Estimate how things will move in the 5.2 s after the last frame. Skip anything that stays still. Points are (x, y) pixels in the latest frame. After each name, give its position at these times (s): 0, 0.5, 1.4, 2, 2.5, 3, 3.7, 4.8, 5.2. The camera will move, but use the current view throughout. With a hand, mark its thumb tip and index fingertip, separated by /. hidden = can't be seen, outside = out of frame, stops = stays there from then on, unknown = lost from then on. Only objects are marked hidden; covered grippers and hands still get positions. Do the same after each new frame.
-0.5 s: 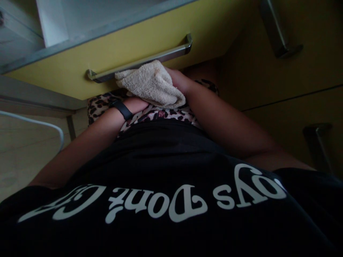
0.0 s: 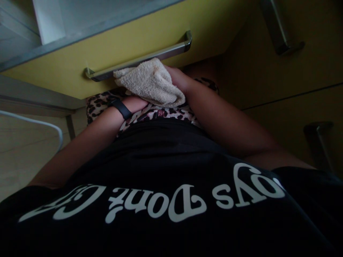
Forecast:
left hand: (155, 95)/(156, 99) (154, 95)/(157, 98) (153, 95)/(155, 99) (154, 94)/(155, 92) (154, 94)/(157, 93) (153, 95)/(156, 93) (154, 97)/(158, 102) stops

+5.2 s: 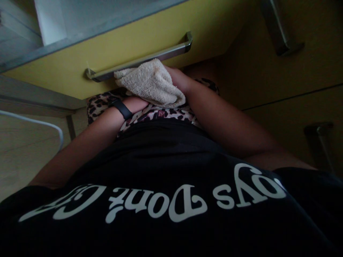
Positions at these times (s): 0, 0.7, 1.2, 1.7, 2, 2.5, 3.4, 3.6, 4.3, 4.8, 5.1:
right hand: (154, 67)/(148, 74) (152, 65)/(148, 74) (154, 64)/(146, 72) (152, 63)/(148, 72) (156, 65)/(148, 75) (156, 65)/(148, 74) (151, 64)/(148, 73) (152, 63)/(148, 74) (160, 63)/(148, 72) (154, 65)/(147, 74) (154, 66)/(148, 74)

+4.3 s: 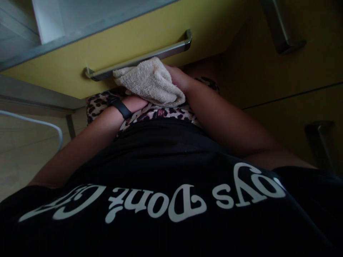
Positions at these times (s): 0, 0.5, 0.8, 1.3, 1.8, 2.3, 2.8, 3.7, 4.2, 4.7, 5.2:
left hand: (153, 95)/(155, 99) (153, 94)/(155, 99) (153, 95)/(156, 99) (153, 95)/(155, 97) (154, 94)/(157, 100) (155, 94)/(159, 92) (153, 94)/(157, 100) (153, 95)/(156, 94) (154, 94)/(156, 101) (153, 95)/(157, 100) (154, 94)/(158, 97)
right hand: (159, 61)/(148, 71) (154, 63)/(146, 73) (153, 65)/(147, 73) (154, 64)/(148, 73) (152, 67)/(148, 72) (152, 64)/(148, 71) stops

